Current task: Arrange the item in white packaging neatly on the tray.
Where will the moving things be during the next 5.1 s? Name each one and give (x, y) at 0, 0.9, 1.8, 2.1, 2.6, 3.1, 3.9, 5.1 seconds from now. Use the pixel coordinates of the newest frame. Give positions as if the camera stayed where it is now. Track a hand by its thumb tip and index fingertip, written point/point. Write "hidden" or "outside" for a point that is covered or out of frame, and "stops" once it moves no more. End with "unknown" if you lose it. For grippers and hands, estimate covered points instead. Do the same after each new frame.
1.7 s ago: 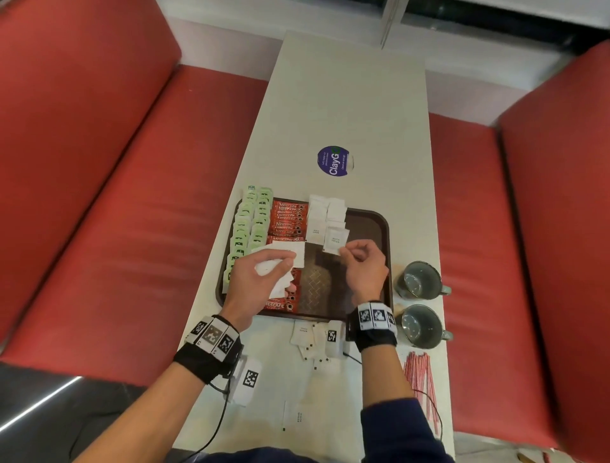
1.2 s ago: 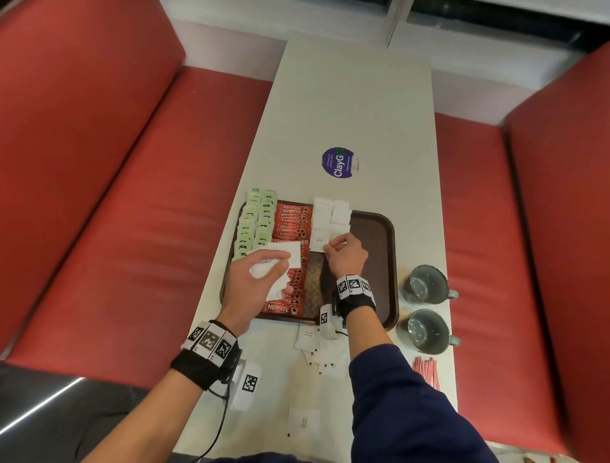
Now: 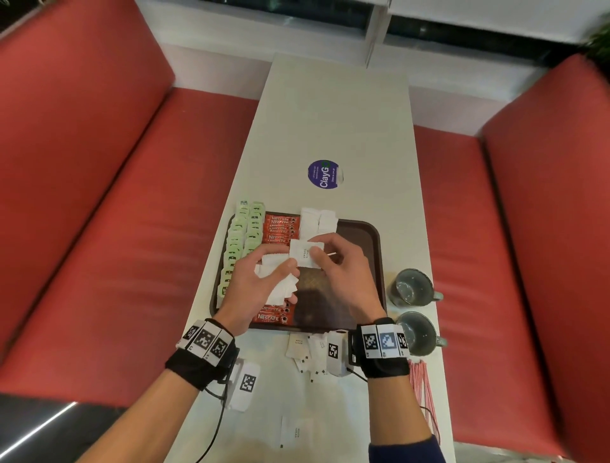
stack of white packets: (278, 277) (283, 286) (280, 284) (282, 291) (284, 298) (288, 293) (281, 293) (262, 285)
white sugar packet: (306, 253) (343, 245) (323, 249) stops
left hand: (291, 260)/(287, 247) (298, 276)/(294, 263) (279, 267)/(277, 255) (290, 267)/(277, 251) (294, 274)/(294, 270) (296, 265)/(294, 266) (295, 266)/(298, 273) (264, 264)/(270, 261)
right hand: (314, 247)/(310, 243) (349, 243)/(359, 236) (322, 231)/(327, 236) (294, 263)/(292, 268) (326, 245)/(323, 247) (319, 251)/(321, 250) (302, 280)/(304, 273) (315, 259)/(318, 261)

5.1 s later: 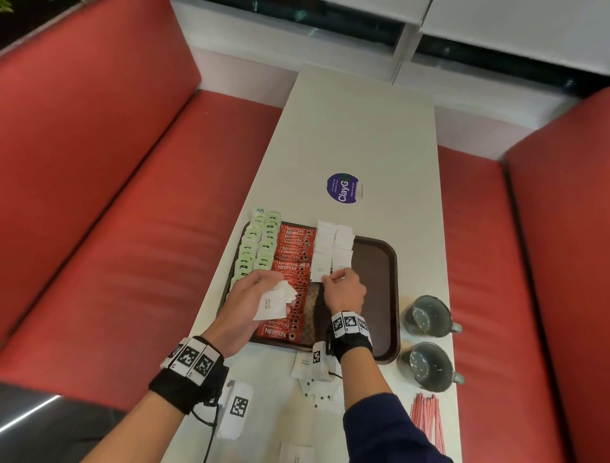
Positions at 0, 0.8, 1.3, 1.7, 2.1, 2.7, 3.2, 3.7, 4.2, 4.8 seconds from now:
stack of white packets: (274, 301) (291, 284) (304, 299) (316, 302) (305, 294) (289, 290) (290, 291) (295, 284) (295, 309) (303, 304)
white sugar packet: hidden hidden (335, 293) (335, 278) (357, 277) (341, 276) (340, 274) (336, 276) hidden hidden
left hand: (278, 279)/(284, 276) (299, 283)/(307, 263) (335, 299)/(327, 290) (322, 282)/(332, 284) (309, 284)/(318, 282) (289, 287)/(304, 274) (291, 285)/(305, 273) (300, 288)/(297, 254) (310, 290)/(301, 270) (309, 282)/(314, 281)
right hand: (328, 276)/(332, 278) (304, 293)/(304, 303) (344, 282)/(342, 301) (339, 281)/(347, 271) (358, 285)/(366, 285) (348, 280)/(355, 283) (338, 275)/(349, 271) (339, 256)/(343, 259) (339, 281)/(340, 279) (339, 288)/(338, 284)

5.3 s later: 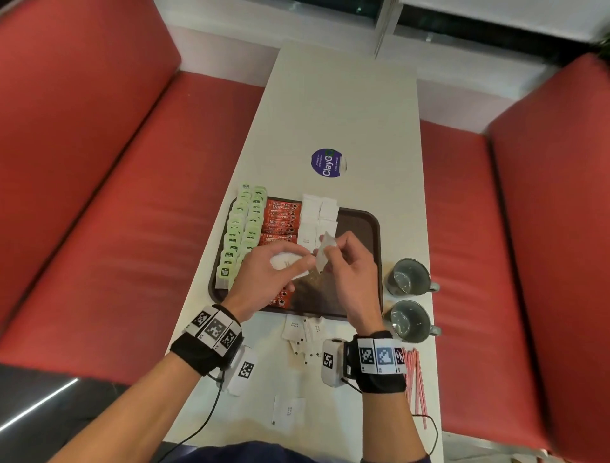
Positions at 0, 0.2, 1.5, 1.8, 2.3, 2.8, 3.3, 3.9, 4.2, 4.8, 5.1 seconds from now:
stack of white packets: (289, 263) (291, 267) (264, 260) (269, 259) (274, 260) (289, 275) (290, 272) (276, 263) (276, 262) (276, 266) (272, 270)
white sugar packet: (324, 254) (309, 267) (304, 248) (304, 248) (304, 248) (304, 248) (304, 248) (304, 248) (304, 248) hidden hidden
white sugar packet: hidden hidden hidden hidden (294, 269) (313, 267) (312, 253) (325, 251) (324, 252) hidden hidden
white sugar packet: hidden hidden hidden hidden hidden hidden hidden hidden hidden (291, 262) (308, 264)
left hand: (311, 256)/(309, 251) (311, 260)/(311, 260) (270, 260)/(265, 229) (276, 259)/(269, 227) (292, 261)/(284, 236) (316, 279)/(308, 268) (296, 258)/(303, 258) (277, 263)/(283, 243) (281, 262)/(280, 238) (296, 263)/(281, 249) (296, 265)/(294, 262)
right hand: (329, 247)/(332, 261) (316, 249)/(311, 260) (312, 252)/(317, 250) (305, 241)/(312, 244) (304, 256)/(302, 269) (325, 251)/(324, 263) (320, 258)/(331, 253) (333, 253)/(338, 251) (331, 255)/(335, 254) (300, 253)/(301, 267) (318, 250)/(320, 263)

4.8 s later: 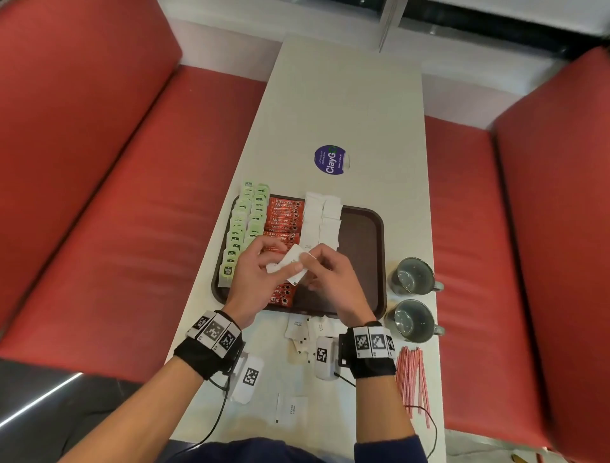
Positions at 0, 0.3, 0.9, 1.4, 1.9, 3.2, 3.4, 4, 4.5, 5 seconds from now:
stack of white packets: (280, 266) (276, 270) (271, 270) (266, 257) (269, 258) hidden hidden hidden hidden hidden
bunch of white packets: (305, 333) (305, 333) (305, 333) (305, 333) (305, 333) (305, 333) (305, 333) (305, 333) (302, 350) (301, 354)
white sugar packet: (295, 263) (312, 264) (302, 262) (310, 254) stops
white sugar packet: hidden hidden hidden hidden hidden (306, 270) (332, 262) (327, 261) (326, 268) (326, 268)
left hand: (300, 263)/(285, 249) (300, 265)/(298, 262) (291, 261)/(295, 259) (270, 264)/(280, 234) (277, 268)/(272, 229) (290, 257)/(297, 257) (284, 273)/(288, 269) (292, 314)/(294, 310) (300, 370)/(301, 337) (275, 369)/(281, 354)
right hand: (304, 253)/(305, 267) (322, 250)/(324, 263) (307, 269)/(309, 261) (317, 257)/(321, 249) (308, 249)/(310, 246) (316, 276)/(320, 273) (341, 267)/(348, 264) (338, 261)/(343, 266) (305, 355)/(319, 329) (295, 357)/(307, 349)

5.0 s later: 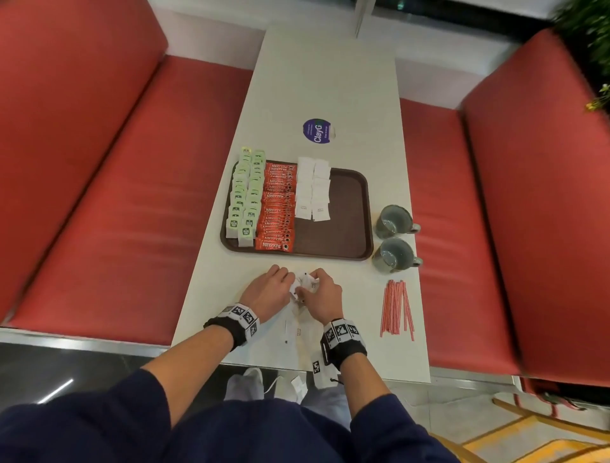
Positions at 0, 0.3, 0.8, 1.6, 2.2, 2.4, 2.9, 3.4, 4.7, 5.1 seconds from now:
bunch of white packets: (303, 284) (305, 277) (287, 260) (268, 262) (276, 253) (276, 249) (287, 254) (288, 251) (252, 233) (248, 245)
white sugar packet: hidden hidden hidden (303, 254) (309, 248) (316, 247) (308, 234) (308, 238) (302, 215) (303, 215)
left hand: (281, 303)/(285, 289) (288, 291)/(290, 284) (292, 245)/(287, 236) (278, 247)/(281, 247) (293, 238)/(290, 242) (299, 239)/(293, 238) (306, 241)/(301, 245) (310, 233)/(308, 241) (260, 219)/(267, 223) (260, 231)/(262, 227)
right hand: (298, 290)/(308, 283) (295, 275)/(305, 275) (291, 263)/(300, 260) (314, 242)/(313, 248) (320, 238)/(318, 248) (329, 234)/(329, 250) (329, 223)/(325, 233) (303, 247)/(312, 246) (310, 218)/(307, 210) (294, 231)/(295, 229)

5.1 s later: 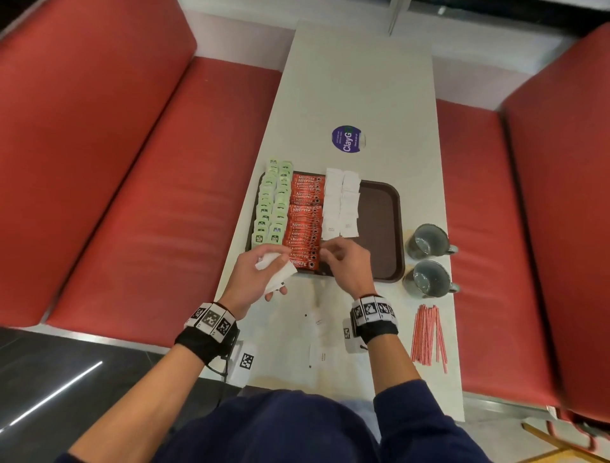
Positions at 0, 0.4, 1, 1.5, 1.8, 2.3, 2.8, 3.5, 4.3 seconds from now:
bunch of white packets: (276, 271) (284, 289) (290, 298) (306, 293) (289, 295) (278, 292) (304, 314) (306, 327) (319, 276)
white sugar packet: hidden hidden (318, 274) (330, 255) (354, 233) (348, 235) stops
white sugar packet: (322, 356) (322, 356) (322, 356) (322, 356) (322, 356) (322, 356) (322, 356) (328, 340) (347, 282)
left hand: (289, 256)/(290, 250) (287, 271)/(282, 276) (303, 277)/(307, 283) (313, 274)/(319, 284) (302, 281)/(302, 284) (295, 279)/(295, 280) (320, 318)/(308, 308) (302, 316)/(306, 311) (336, 273)/(334, 271)
right hand: (322, 251)/(323, 249) (301, 288)/(308, 292) (325, 279)/(327, 280) (336, 265)/(342, 261) (358, 234)/(366, 233) (356, 229)/(361, 234) (327, 327)/(334, 324) (331, 342)/(335, 339) (349, 292)/(365, 289)

